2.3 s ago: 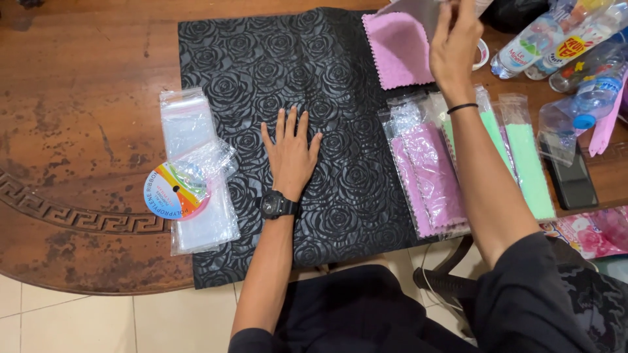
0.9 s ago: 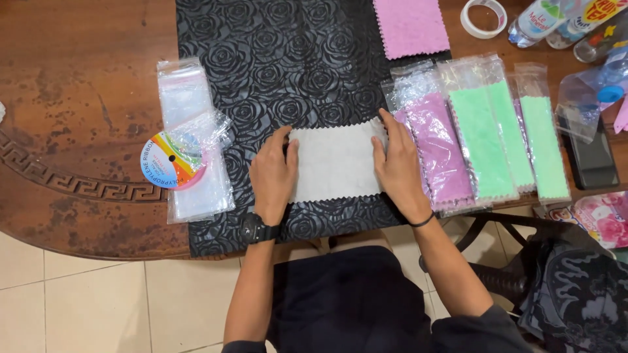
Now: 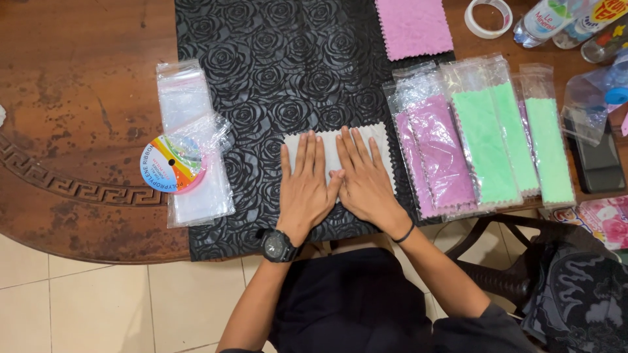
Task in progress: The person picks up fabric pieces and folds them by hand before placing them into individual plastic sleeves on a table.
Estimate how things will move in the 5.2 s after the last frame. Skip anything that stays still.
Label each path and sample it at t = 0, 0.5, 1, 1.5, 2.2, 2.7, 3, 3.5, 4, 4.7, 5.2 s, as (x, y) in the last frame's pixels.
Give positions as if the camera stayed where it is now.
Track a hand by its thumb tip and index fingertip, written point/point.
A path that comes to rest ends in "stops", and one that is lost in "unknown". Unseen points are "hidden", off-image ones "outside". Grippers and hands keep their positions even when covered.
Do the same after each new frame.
pink and grey zigzag-edged cloth: (337, 160) (336, 166) (339, 164) (340, 161) (339, 156) (339, 150) (338, 148) stops
left hand: (342, 170)/(320, 139) (306, 179)/(292, 150) (310, 208)/(308, 200) (308, 198)/(303, 189) (304, 183)/(302, 177) (289, 141)/(290, 136) (288, 137)/(288, 136) (288, 135)/(285, 136) (303, 143)/(294, 127) (345, 179)/(308, 140) (306, 167)/(302, 163)
right hand: (333, 172)/(336, 137) (364, 182)/(365, 151) (388, 198)/(383, 193) (397, 171)/(389, 167) (397, 157)/(388, 153) (387, 134)/(384, 125) (385, 130)/(381, 126) (385, 128)/(382, 125) (376, 139)/(373, 124) (343, 171)/(362, 132) (365, 161)/(365, 157)

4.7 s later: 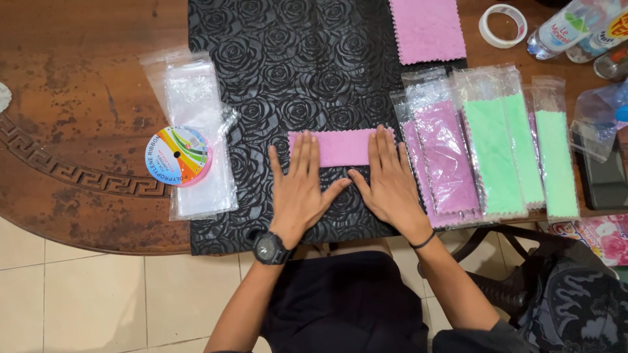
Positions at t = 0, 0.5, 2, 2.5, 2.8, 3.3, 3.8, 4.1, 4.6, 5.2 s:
pink and grey zigzag-edged cloth: (342, 148) (342, 146) (345, 164) stops
clear plastic sleeve: (191, 118) (191, 118) (106, 163) (154, 140) (154, 133) (165, 137) (217, 158) (254, 188) (341, 184) (337, 184)
left hand: (351, 181)/(315, 139) (312, 167)/(308, 162) (167, 180)/(153, 165) (193, 173)/(167, 153) (194, 172)/(166, 152) (194, 172)/(167, 153) (194, 166)/(162, 149) (260, 145)/(262, 153) (322, 138)/(325, 139) (306, 145)/(305, 140)
right hand: (349, 172)/(369, 135) (371, 164)/(371, 160) (215, 142)/(189, 121) (199, 124)/(200, 89) (214, 118)/(221, 75) (219, 121)/(227, 69) (280, 121)/(303, 75) (315, 156)/(337, 110) (344, 182)/(373, 135) (419, 164)/(419, 149)

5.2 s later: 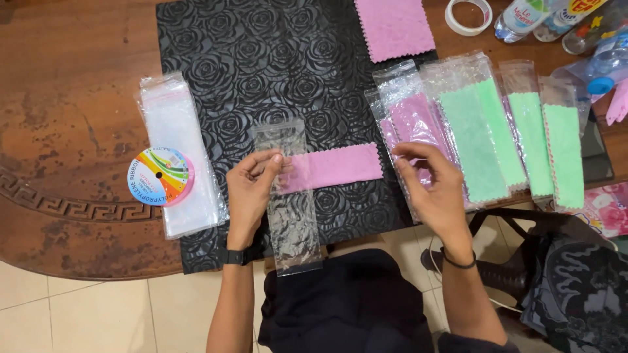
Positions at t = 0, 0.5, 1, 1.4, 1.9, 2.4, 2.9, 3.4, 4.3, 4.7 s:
pink and grey zigzag-edged cloth: (330, 168) (326, 167) (326, 169) (329, 172) (331, 167) (356, 162) (343, 183) (354, 166) (320, 152) (326, 145)
clear plastic sleeve: (289, 198) (272, 210) (252, 219) (249, 221) (250, 218) (280, 205) (286, 209) (294, 208) (285, 210) (286, 216)
left hand: (282, 155)/(282, 150) (257, 173)/(258, 168) (231, 186)/(234, 180) (232, 186)/(234, 180) (241, 179)/(245, 178) (294, 184)/(289, 177) (302, 202)/(298, 179) (307, 208)/(306, 186) (292, 195)/(293, 180) (303, 201)/(293, 175)
right hand: (393, 162)/(391, 147) (295, 170)/(292, 154) (295, 176)/(284, 167) (288, 192)/(283, 183) (296, 174)/(288, 169) (309, 167)/(298, 163) (317, 183)/(308, 179) (315, 191)/(313, 186) (341, 133)/(353, 125) (318, 153)/(351, 115)

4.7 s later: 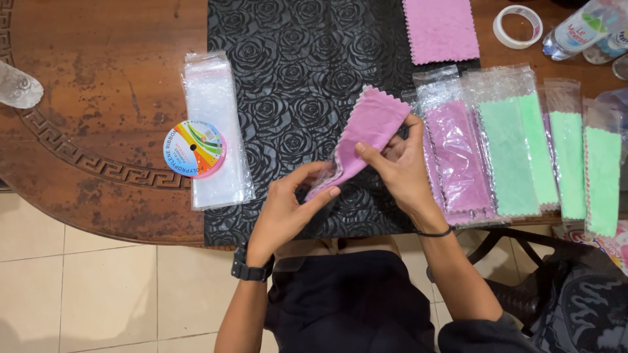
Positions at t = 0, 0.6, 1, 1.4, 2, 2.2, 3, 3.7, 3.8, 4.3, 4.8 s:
pink and grey zigzag-edged cloth: (363, 139) (355, 150) (344, 159) (333, 180) (320, 200) (316, 209) (472, 117) (475, 170) (479, 158) (509, 157) (486, 160)
clear plastic sleeve: (319, 201) (318, 212) (317, 211) (317, 208) (316, 205) (315, 206) (467, 93) (488, 143) (485, 131) (506, 140) (480, 143)
left hand: (339, 189)/(331, 162) (330, 188)/(331, 171) (327, 186)/(330, 172) (330, 182)/(331, 164) (326, 179)/(326, 160) (325, 179)/(326, 157) (319, 172)/(323, 145) (456, 148)/(446, 140) (461, 133)/(452, 126) (479, 124)/(455, 106) (453, 139)/(422, 101)
right hand: (357, 145)/(394, 112) (353, 147)/(389, 106) (340, 158)/(361, 121) (342, 155)/(350, 144) (343, 157)/(340, 152) (340, 166)/(335, 165) (481, 77)/(458, 79) (587, 113)/(594, 66) (527, 151)/(549, 108) (511, 200)/(533, 177) (473, 199)/(483, 186)

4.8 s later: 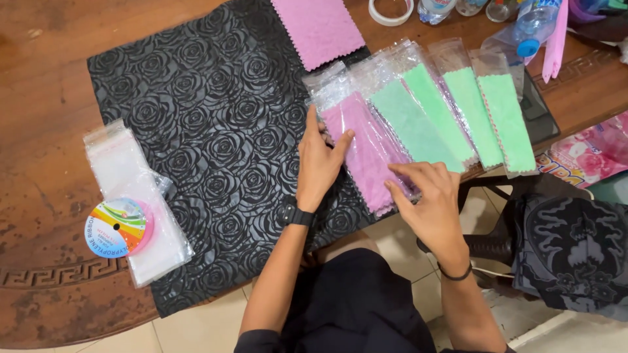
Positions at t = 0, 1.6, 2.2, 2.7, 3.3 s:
pink and grey zigzag-edged cloth: (369, 152) (319, 164) stops
clear plastic sleeve: (360, 137) (314, 150) stops
pink and grey zigzag-edged cloth: (317, 27) (314, 24) (306, 19) (272, 42) (239, 195)
left hand: (350, 134)/(313, 107) (247, 213)/(234, 196) (244, 211)/(232, 195) (225, 218)/(221, 208) (203, 199)/(202, 200)
right hand: (386, 184)/(389, 169) (314, 65)/(311, 62) (320, 3)/(316, 10) (261, 3)/(255, 1) (272, 137)/(266, 130)

